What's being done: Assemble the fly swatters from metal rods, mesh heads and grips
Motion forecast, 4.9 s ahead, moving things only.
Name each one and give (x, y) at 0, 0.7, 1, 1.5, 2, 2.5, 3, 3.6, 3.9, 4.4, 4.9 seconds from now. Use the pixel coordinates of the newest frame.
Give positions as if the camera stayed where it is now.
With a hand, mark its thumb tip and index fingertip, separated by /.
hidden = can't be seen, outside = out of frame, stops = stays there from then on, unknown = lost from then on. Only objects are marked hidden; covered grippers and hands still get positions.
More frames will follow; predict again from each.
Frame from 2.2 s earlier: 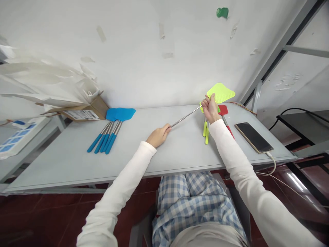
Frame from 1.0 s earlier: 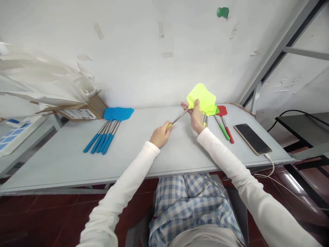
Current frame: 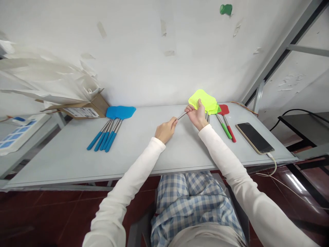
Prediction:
neon yellow mesh swatter head: (202, 100) (245, 87) (224, 89) (208, 96) (211, 95) (215, 94) (215, 97) (212, 96) (221, 97) (226, 91) (233, 89)
metal rod with yellow grip: (176, 121) (160, 124) (164, 125) (166, 124) (166, 124) (168, 123) (169, 125) (168, 124) (178, 123) (183, 122) (182, 121)
left hand: (176, 122)/(176, 123) (154, 132)/(154, 132) (150, 133)/(151, 133) (152, 133)/(152, 133) (154, 132)/(154, 133) (161, 128)/(163, 129) (193, 113)/(194, 111) (192, 112)/(192, 112) (178, 125)/(178, 125) (180, 128)/(179, 129) (170, 131)/(169, 134)
right hand: (204, 95)/(196, 106) (238, 83)/(229, 94) (221, 85)/(213, 94) (208, 91)/(200, 100) (211, 92)/(201, 102) (212, 93)/(201, 101) (210, 95)/(198, 102) (204, 95)/(196, 105) (214, 93)/(208, 105) (207, 95)/(210, 104) (218, 88)/(219, 99)

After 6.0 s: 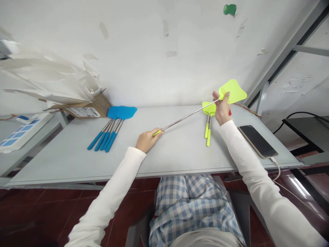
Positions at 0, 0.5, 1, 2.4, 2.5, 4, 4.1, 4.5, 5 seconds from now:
neon yellow mesh swatter head: (232, 91) (203, 101) (201, 106) (205, 112) (206, 112) (208, 109) (203, 109) stops
metal rod with yellow grip: (180, 121) (175, 126) (177, 130) (208, 133) (207, 133) (214, 130) stops
neon yellow fly swatter: (208, 123) (208, 123) (208, 123) (213, 134) (212, 134) (218, 129) stops
neon yellow fly swatter: (210, 128) (210, 128) (210, 128) (220, 132) (220, 132) (222, 129) stops
blue telescopic fly swatter: (116, 131) (116, 131) (116, 131) (116, 131) (116, 131) (116, 131) (116, 131) (115, 133) (135, 127)
left hand: (163, 132)/(162, 131) (175, 128)/(174, 127) (180, 130)/(179, 131) (208, 129)/(206, 125) (208, 131)/(206, 126) (219, 128)/(213, 124) unknown
right hand: (228, 92)/(217, 92) (201, 102)/(187, 103) (198, 106)/(186, 109) (214, 135)/(212, 128) (215, 134)/(215, 127) (218, 123)/(223, 120) (216, 124)/(223, 119) (210, 126)/(214, 120) (191, 127)/(190, 124)

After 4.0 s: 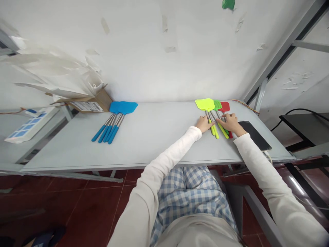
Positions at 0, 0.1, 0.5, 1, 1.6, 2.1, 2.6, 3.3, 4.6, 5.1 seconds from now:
neon yellow mesh swatter head: (204, 104) (197, 103) stops
blue telescopic fly swatter: (119, 125) (119, 125) (117, 127) (135, 121) (177, 113) (177, 114) (176, 113) (179, 114) (182, 109) (177, 107)
right hand: (216, 119)/(222, 117) (214, 120)/(221, 115) (208, 122)/(212, 116) (189, 122)/(188, 119) (185, 107)/(182, 107) (184, 107)/(185, 108) (185, 106)/(183, 107) (186, 103)/(184, 110) (217, 100)/(215, 100) (216, 97)/(211, 96)

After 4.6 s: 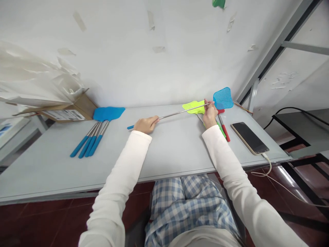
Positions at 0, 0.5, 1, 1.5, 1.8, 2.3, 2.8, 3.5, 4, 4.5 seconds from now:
blue telescopic fly swatter: (176, 114) (170, 112) (171, 114) (169, 114) (170, 114) (171, 117) (170, 119) (171, 118) (171, 119) (175, 116)
left hand: (158, 120)/(157, 121) (150, 120)/(149, 121) (151, 121)/(149, 122) (151, 120)/(148, 122) (153, 119)/(151, 121) (165, 119)/(162, 121) (170, 119)/(168, 118) (172, 119)/(168, 118) (172, 118)/(171, 117) (176, 116)/(174, 116)
right hand: (212, 101)/(209, 102) (210, 98)/(205, 98) (220, 100)/(210, 96) (217, 101)/(208, 97) (215, 101)/(207, 96) (195, 102)/(185, 101) (183, 106)/(171, 106) (176, 109)/(165, 114) (175, 109)/(170, 115) (181, 104)/(177, 112)

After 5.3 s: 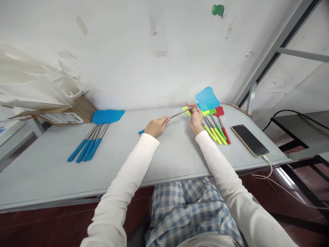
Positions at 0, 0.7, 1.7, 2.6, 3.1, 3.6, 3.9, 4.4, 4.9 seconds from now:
blue telescopic fly swatter: (178, 114) (176, 114) (168, 116) (167, 116) (168, 117) (167, 119) (160, 113) (152, 109) (181, 120)
left hand: (169, 120)/(167, 122) (152, 122)/(151, 125) (129, 121)/(127, 129) (139, 117)/(140, 123) (152, 116)/(153, 123) (160, 115)/(164, 123) (154, 108)/(159, 118) (158, 108)/(161, 113) (167, 120)/(169, 127)
right hand: (195, 100)/(191, 107) (215, 101)/(210, 104) (223, 101)/(217, 101) (214, 103)/(208, 99) (199, 105)/(189, 101) (178, 107)/(167, 105) (169, 112)/(163, 109) (166, 131)/(166, 130) (188, 127)/(188, 127)

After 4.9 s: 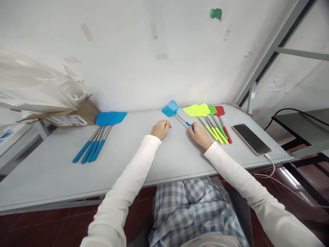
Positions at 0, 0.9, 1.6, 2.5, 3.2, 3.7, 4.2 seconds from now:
blue telescopic fly swatter: (182, 120) (199, 125) (202, 125) (202, 123) (199, 125) stops
blue telescopic fly swatter: (104, 139) (104, 139) (104, 139) (104, 139) (130, 130) (147, 125) (166, 129)
left hand: (168, 121)/(171, 128) (167, 121)/(169, 128) (167, 122)/(169, 128) (161, 119)/(162, 124) unknown
right hand: (189, 127)/(189, 128) (201, 133)/(209, 125) (207, 133)/(212, 131) (205, 130)/(209, 128) (188, 128)/(187, 128) (175, 129)/(174, 130) (176, 122)/(174, 123)

